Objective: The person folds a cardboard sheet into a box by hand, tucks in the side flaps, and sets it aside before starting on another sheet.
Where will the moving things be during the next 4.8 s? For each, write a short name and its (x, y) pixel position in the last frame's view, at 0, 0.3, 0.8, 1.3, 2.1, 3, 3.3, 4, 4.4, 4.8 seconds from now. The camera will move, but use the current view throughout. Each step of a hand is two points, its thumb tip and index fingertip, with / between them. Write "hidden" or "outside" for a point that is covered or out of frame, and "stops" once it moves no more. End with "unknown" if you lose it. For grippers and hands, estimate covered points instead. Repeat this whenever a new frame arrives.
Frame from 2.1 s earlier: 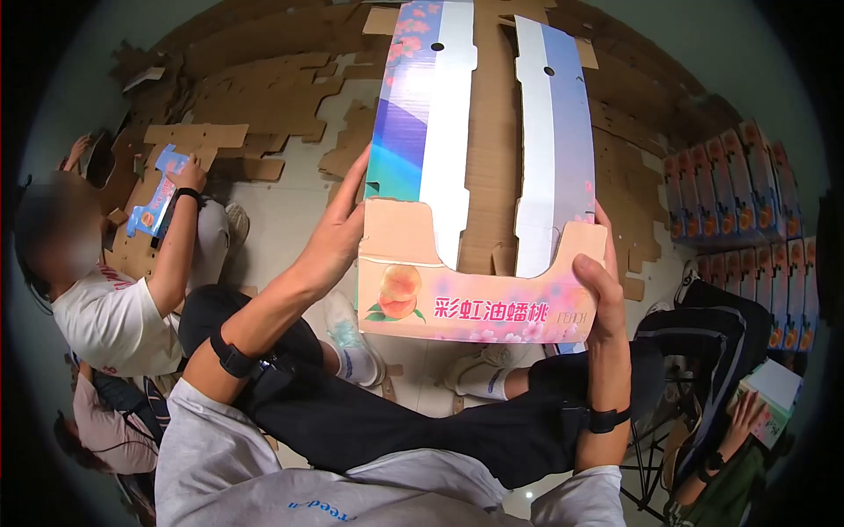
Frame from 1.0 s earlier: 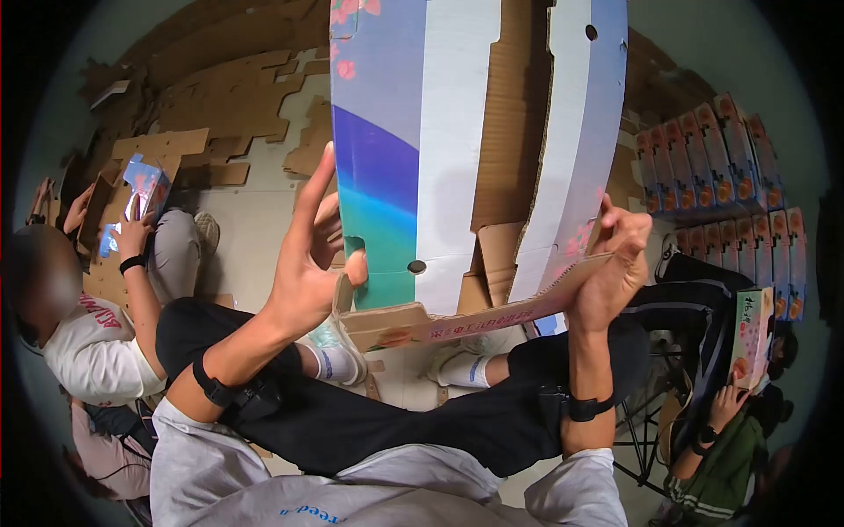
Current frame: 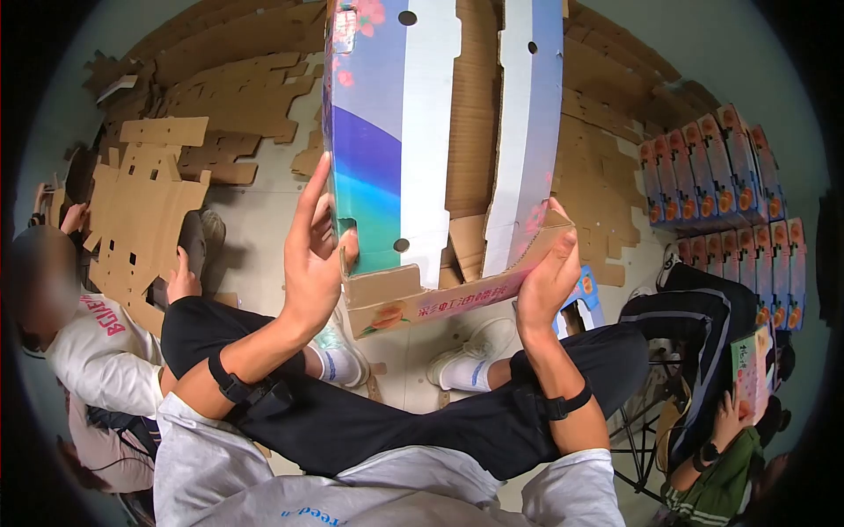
printed cardboard peach box: (451, 158) (448, 157) (469, 170) (510, 161) (500, 167) (427, 265) (388, 340) (399, 150) (431, 168) (418, 168)
left hand: (362, 232)/(324, 157) (345, 233)/(317, 158) (356, 212)/(354, 153) (391, 232)/(364, 155) (392, 205)/(367, 143) (423, 387)/(399, 371) (418, 441)/(383, 426) (349, 171)/(354, 113) (355, 175)/(360, 122) (361, 183)/(368, 141)
right hand: (572, 231)/(552, 204) (559, 224)/(552, 194) (543, 218)/(522, 206) (550, 233)/(538, 217) (547, 234)/(540, 213) (501, 331)/(506, 301) (490, 333)/(507, 300) (471, 243)/(483, 184) (477, 253)/(485, 206) (495, 243)/(510, 217)

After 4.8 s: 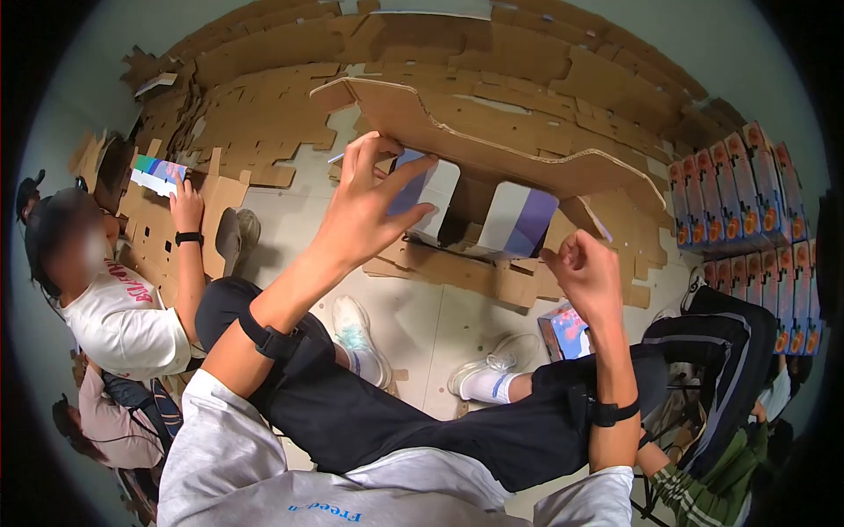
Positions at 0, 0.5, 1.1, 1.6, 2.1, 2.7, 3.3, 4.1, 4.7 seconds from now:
printed cardboard peach box: (477, 198) (473, 185) (466, 185) (479, 191) (461, 202) (460, 208) (459, 194) (462, 217) (443, 224)
left hand: (421, 208)/(430, 169) (443, 204)/(444, 149) (434, 208)/(439, 161) (434, 207)/(442, 177) (411, 203)/(414, 182) (380, 162)/(373, 153) (383, 147)/(395, 139) (395, 189)/(412, 167) (359, 193)/(390, 164)
right hand: (544, 269)/(559, 244) (487, 262)/(483, 202) (476, 269)/(473, 255) (479, 248)/(497, 233) (484, 238)/(498, 219) (506, 237)/(512, 221) (575, 220)/(567, 219) (527, 198)/(539, 181) (547, 214)/(533, 194)

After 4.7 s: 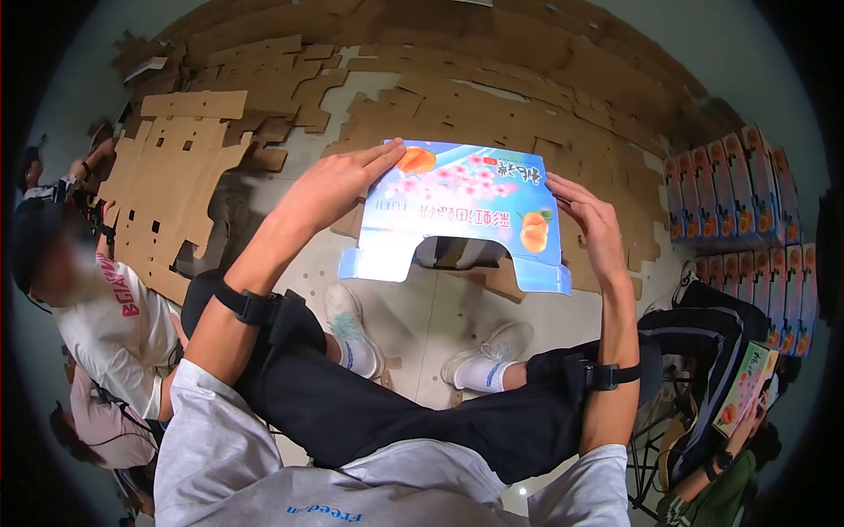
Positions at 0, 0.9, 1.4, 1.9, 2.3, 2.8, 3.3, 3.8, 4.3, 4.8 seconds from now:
printed cardboard peach box: (458, 215) (474, 208) (485, 280) (479, 313) (479, 313) (488, 307) (482, 310) (477, 309) (483, 302) (486, 305)
left hand: (369, 181)/(401, 150) (435, 209)/(405, 128) (424, 151)/(415, 125) (429, 189)/(414, 172) (431, 191)/(427, 181) (429, 179)/(443, 198) (430, 172)/(446, 198) (417, 143)/(406, 133) (427, 185)/(427, 169) (438, 211)/(422, 164)
right hand: (565, 207)/(549, 186) (523, 212)/(547, 166) (578, 202)/(564, 186) (590, 214)/(579, 227) (591, 218)/(578, 249) (594, 222)/(594, 213) (570, 242)/(564, 217) (564, 234)/(564, 217) (578, 234)/(576, 211) (580, 235)/(570, 216)

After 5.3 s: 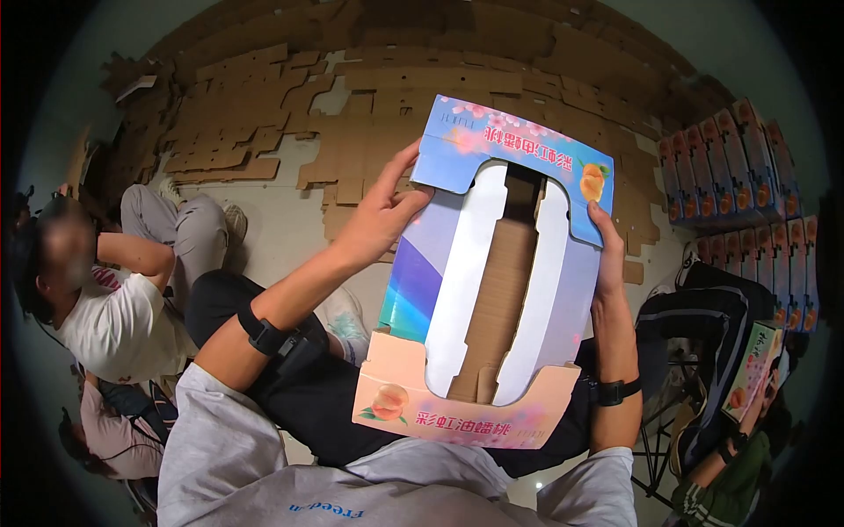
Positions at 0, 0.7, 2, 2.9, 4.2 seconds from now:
printed cardboard peach box: (494, 277) (503, 266) (457, 257) (447, 374) (476, 341)
left hand: (431, 196)/(422, 140) (431, 194)/(408, 138) (442, 253)/(450, 215) (445, 420)/(412, 407) (437, 237)/(418, 217)
right hand: (591, 204)/(573, 194) (603, 202)/(584, 186) (521, 262)/(521, 225) (460, 397)/(471, 395) (550, 258)/(540, 258)

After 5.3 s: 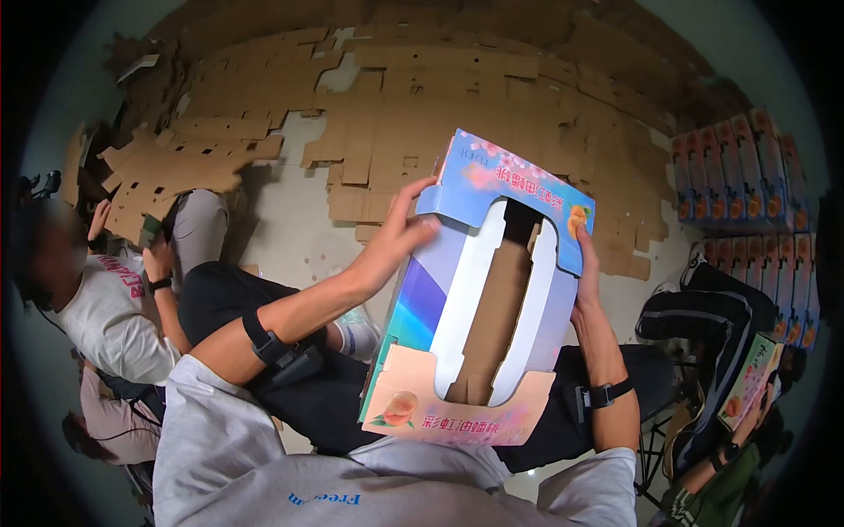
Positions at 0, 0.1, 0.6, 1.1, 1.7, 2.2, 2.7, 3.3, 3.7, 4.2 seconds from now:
printed cardboard peach box: (488, 296) (510, 265) (520, 261) (603, 213) (627, 227) (542, 240) (602, 280) (612, 276) stops
die-cut cardboard box sheet: (448, 132) (448, 132) (448, 132) (448, 132) (448, 132) (448, 132) (448, 132) (448, 132) (469, 100) (569, 147)
left hand: (436, 218)/(433, 187) (462, 234)/(441, 170) (451, 230)/(436, 186) (452, 179)/(431, 173) (477, 206)/(454, 140) (446, 196)/(433, 172) (463, 199)/(467, 197) (472, 200)/(481, 203) (453, 152)/(457, 132) (410, 122)/(410, 111)
right hand: (581, 222)/(550, 226) (588, 217)/(556, 220) (582, 219)/(559, 219) (582, 216)/(569, 214) (582, 215)/(571, 215) (616, 235)/(597, 238) (585, 321)/(583, 332) (512, 212)/(502, 216) (550, 137)/(553, 144) (703, 138)/(690, 130)

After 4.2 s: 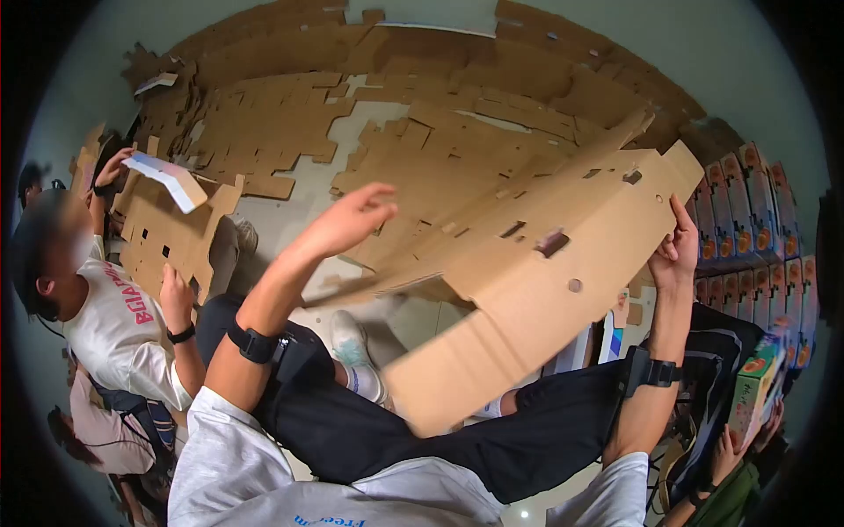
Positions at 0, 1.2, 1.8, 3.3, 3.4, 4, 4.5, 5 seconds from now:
die-cut cardboard box sheet: (521, 257) (462, 223) (459, 263) (481, 233) (485, 229) (471, 244) (476, 240) (479, 255)
left hand: (394, 209)/(396, 194) (357, 144)/(359, 141) (361, 281)/(369, 265) (444, 256)/(454, 239) (444, 261)/(450, 245) (438, 269)/(430, 262) (433, 255)/(427, 249) (449, 284)/(441, 272)
right hand: (678, 202)/(664, 197) (556, 258)/(545, 257) (579, 266)/(565, 271) (566, 284)/(571, 264) (553, 286)/(555, 263) (532, 310)/(530, 295) (601, 313)/(603, 287) (566, 269)/(565, 263)

